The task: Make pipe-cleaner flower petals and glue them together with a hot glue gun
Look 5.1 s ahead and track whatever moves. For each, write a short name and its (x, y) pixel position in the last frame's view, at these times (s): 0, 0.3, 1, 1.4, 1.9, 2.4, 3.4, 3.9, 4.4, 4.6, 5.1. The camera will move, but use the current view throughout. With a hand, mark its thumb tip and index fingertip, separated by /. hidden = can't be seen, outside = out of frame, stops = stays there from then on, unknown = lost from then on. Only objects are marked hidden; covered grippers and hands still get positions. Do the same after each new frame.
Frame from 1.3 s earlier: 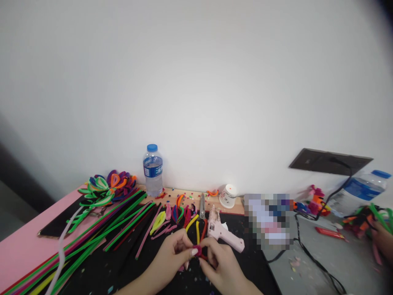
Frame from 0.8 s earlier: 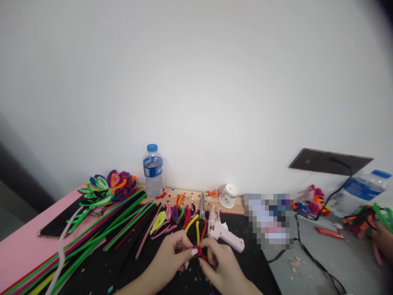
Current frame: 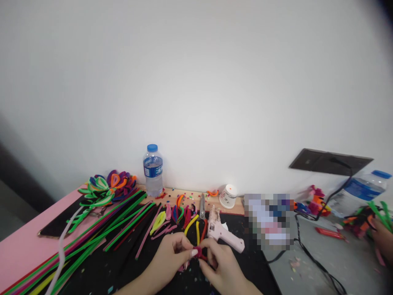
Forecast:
magenta pipe-cleaner flower piece: (198, 252) (196, 249) (193, 246) (193, 247) (193, 246) (193, 247) (193, 243) (196, 249) (197, 255) (197, 255) (197, 250)
left hand: (198, 250)/(188, 254) (196, 247)/(187, 252) (194, 243)/(185, 248) (195, 243)/(185, 248) (195, 243)/(185, 247) (194, 244)/(185, 247) (193, 242)/(190, 237) (192, 252)/(196, 241) (191, 261)/(201, 235) (192, 260)/(201, 235) (192, 255)/(197, 233)
right hand: (203, 261)/(198, 253) (204, 263)/(198, 246) (207, 248)/(210, 260) (207, 250)/(209, 261) (207, 249)/(209, 260) (207, 249)/(210, 261) (208, 248)/(211, 259) (205, 254)/(201, 249) (204, 258)/(199, 251) (203, 259)/(198, 255) (205, 253)/(200, 254)

